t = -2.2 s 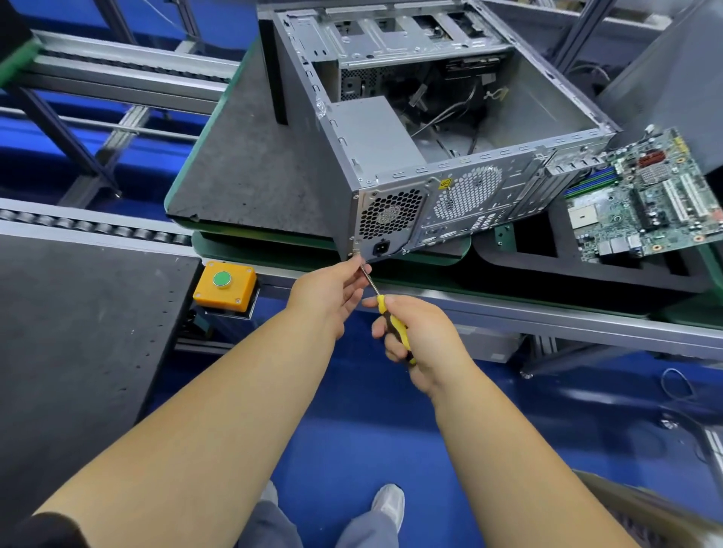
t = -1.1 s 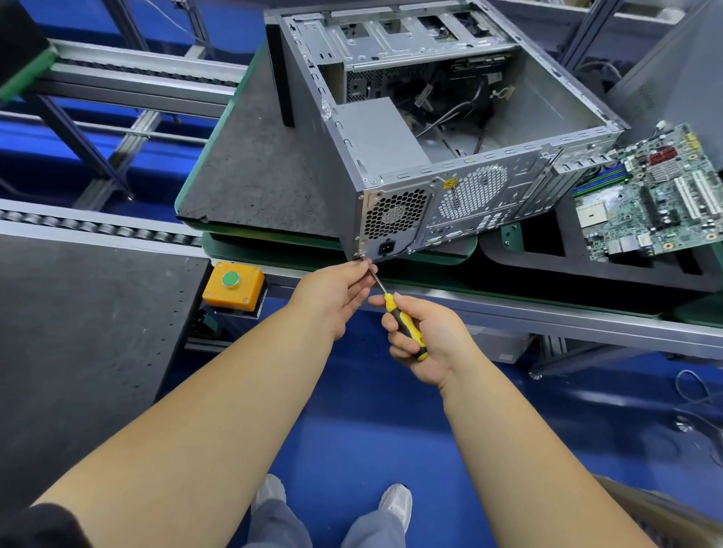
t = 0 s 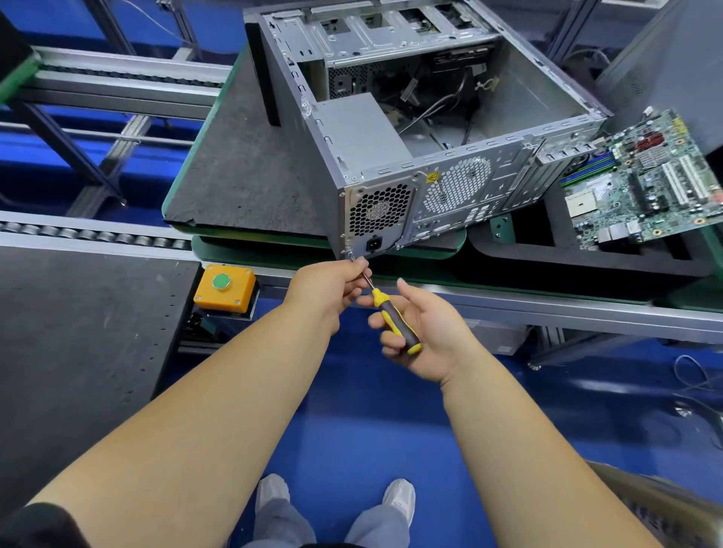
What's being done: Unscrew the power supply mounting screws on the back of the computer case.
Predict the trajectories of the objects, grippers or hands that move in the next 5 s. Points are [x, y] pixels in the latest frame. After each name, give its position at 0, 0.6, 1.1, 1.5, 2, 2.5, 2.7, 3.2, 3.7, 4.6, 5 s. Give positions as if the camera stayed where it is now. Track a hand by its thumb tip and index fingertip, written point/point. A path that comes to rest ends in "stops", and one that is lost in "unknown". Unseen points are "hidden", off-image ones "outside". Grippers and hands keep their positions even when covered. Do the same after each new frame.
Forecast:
right hand: [393, 282]/[360, 301] [381, 291]/[373, 307] [370, 293]/[376, 303] [387, 295]/[361, 310] [377, 294]/[387, 302] [373, 293]/[380, 303] [373, 294]/[365, 300] [381, 293]/[354, 305] [371, 297]/[379, 297] [376, 293]/[365, 313] [370, 296]/[381, 300]

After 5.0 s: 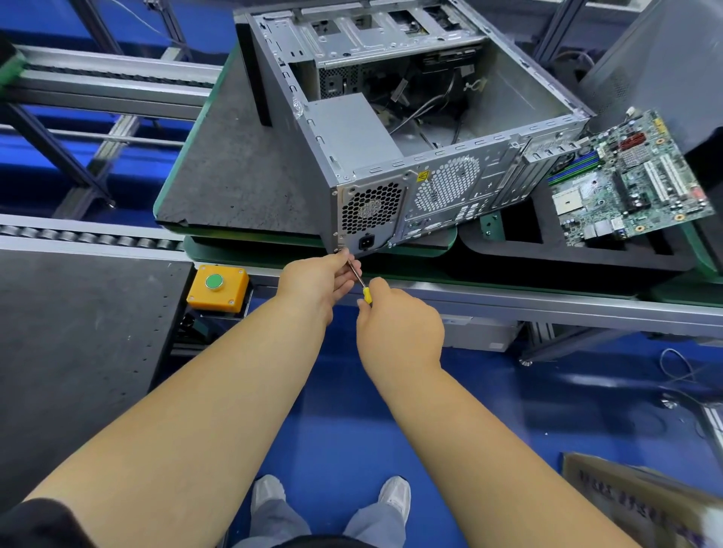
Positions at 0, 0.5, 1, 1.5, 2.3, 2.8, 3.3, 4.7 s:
right hand: [364, 293]/[374, 297] [368, 293]/[340, 307] [368, 291]/[378, 307] [351, 287]/[359, 312] [357, 297]/[372, 301] [367, 293]/[348, 309] [359, 298]/[368, 307] [363, 297]/[372, 304]

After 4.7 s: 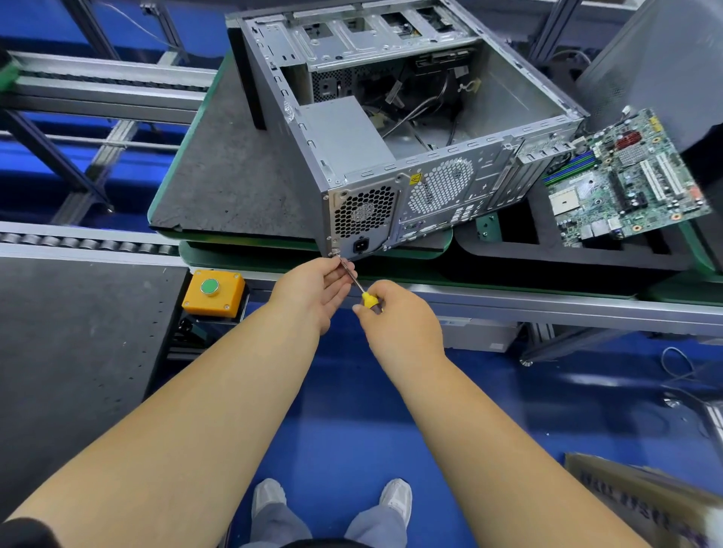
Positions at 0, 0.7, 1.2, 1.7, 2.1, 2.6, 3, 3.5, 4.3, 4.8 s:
yellow and black screwdriver: [369, 301] [366, 308] [362, 303] [365, 303] [368, 306] [367, 301] [370, 303] [416, 298] [601, 238] [557, 217]
small silver screw: [340, 260] [341, 260] [340, 260] [341, 259] [341, 260] [341, 261] [341, 262] [362, 257] [551, 236] hidden
left hand: [340, 260]/[349, 261] [341, 253]/[348, 262] [342, 255]/[346, 262] [341, 251]/[347, 260] [341, 252]/[348, 259] [339, 253]/[347, 260] [339, 253]/[347, 260] [358, 257]/[366, 261] [532, 228]/[546, 246] [467, 219]/[487, 224]
right hand: [358, 302]/[367, 308] [367, 290]/[338, 312] [350, 299]/[346, 306] [345, 306]/[358, 307] [370, 295]/[348, 313] [354, 302]/[371, 306] [356, 302]/[373, 305] [411, 297]/[413, 309] [556, 234]/[559, 229] [529, 223]/[530, 211]

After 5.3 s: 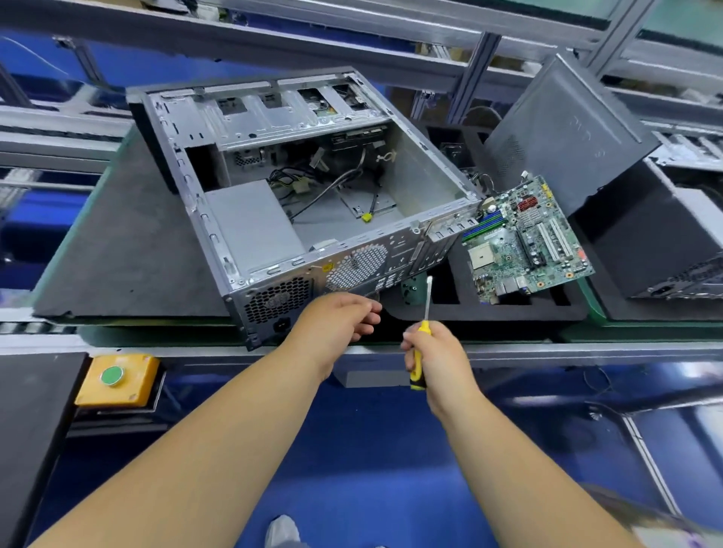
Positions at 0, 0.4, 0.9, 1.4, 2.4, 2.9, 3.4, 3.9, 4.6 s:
yellow and black screwdriver: [425, 329] [369, 359] [350, 364] [342, 361] [343, 369] [338, 356] [345, 367] stops
left hand: [364, 303]/[382, 308] [327, 343]/[339, 342] [312, 332]/[320, 328] [309, 332]/[320, 329] [318, 330]/[324, 329] [318, 328]/[325, 331] [321, 328]/[324, 333] [315, 321]/[321, 325] [311, 323]/[320, 325]
right hand: [408, 335]/[407, 337] [365, 365]/[350, 367] [348, 361]/[331, 367] [341, 360]/[324, 365] [339, 350]/[335, 375] [333, 354]/[345, 366] [346, 350]/[317, 375] [341, 353]/[332, 381] [342, 348]/[324, 377]

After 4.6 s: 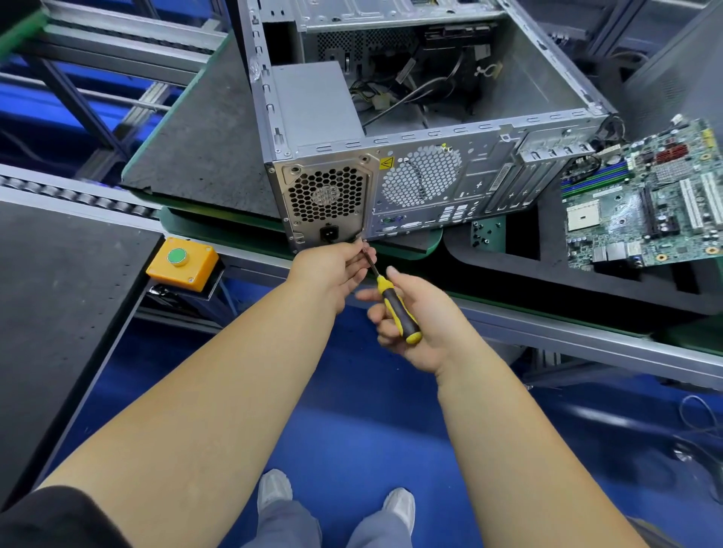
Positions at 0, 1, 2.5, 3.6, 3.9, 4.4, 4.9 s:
right hand: [386, 271]/[361, 297] [375, 285]/[384, 303] [372, 288]/[389, 293] [371, 291]/[391, 293] [366, 295]/[387, 297] [376, 288]/[358, 303] [375, 292]/[392, 297]

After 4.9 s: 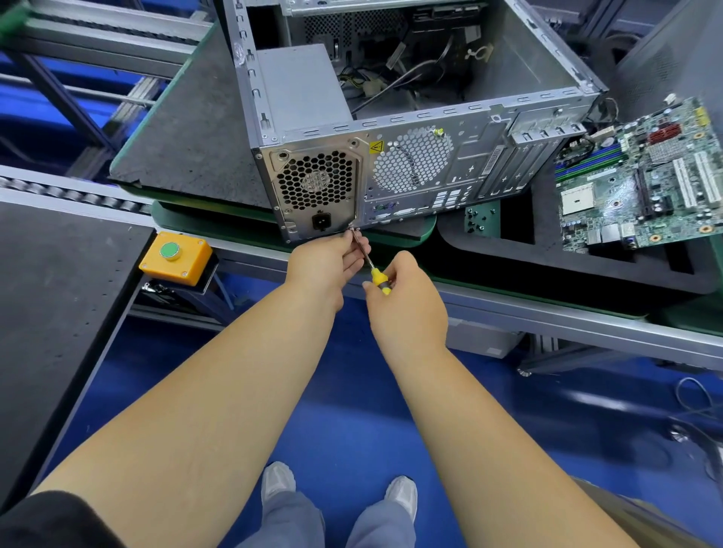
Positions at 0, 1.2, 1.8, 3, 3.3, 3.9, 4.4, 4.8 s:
yellow and black screwdriver: [380, 278] [381, 276] [369, 283] [378, 279] [381, 276] [376, 280] [423, 291] [500, 261]
small silver screw: [352, 229] [353, 227] [353, 228] [352, 229] [353, 229] [355, 232] [376, 235] [455, 253]
left hand: [350, 234]/[362, 235] [356, 229]/[363, 233] [351, 230]/[360, 232] [354, 236]/[361, 236] [352, 233]/[361, 233] [353, 234]/[365, 235] [376, 240]/[383, 246] [456, 254]/[454, 260]
right hand: [369, 279]/[386, 284] [375, 280]/[391, 278] [369, 276]/[355, 291] [369, 282]/[383, 282] [381, 281]/[389, 278] [375, 285]/[374, 282] [402, 291]/[408, 290] [462, 256]/[458, 248]

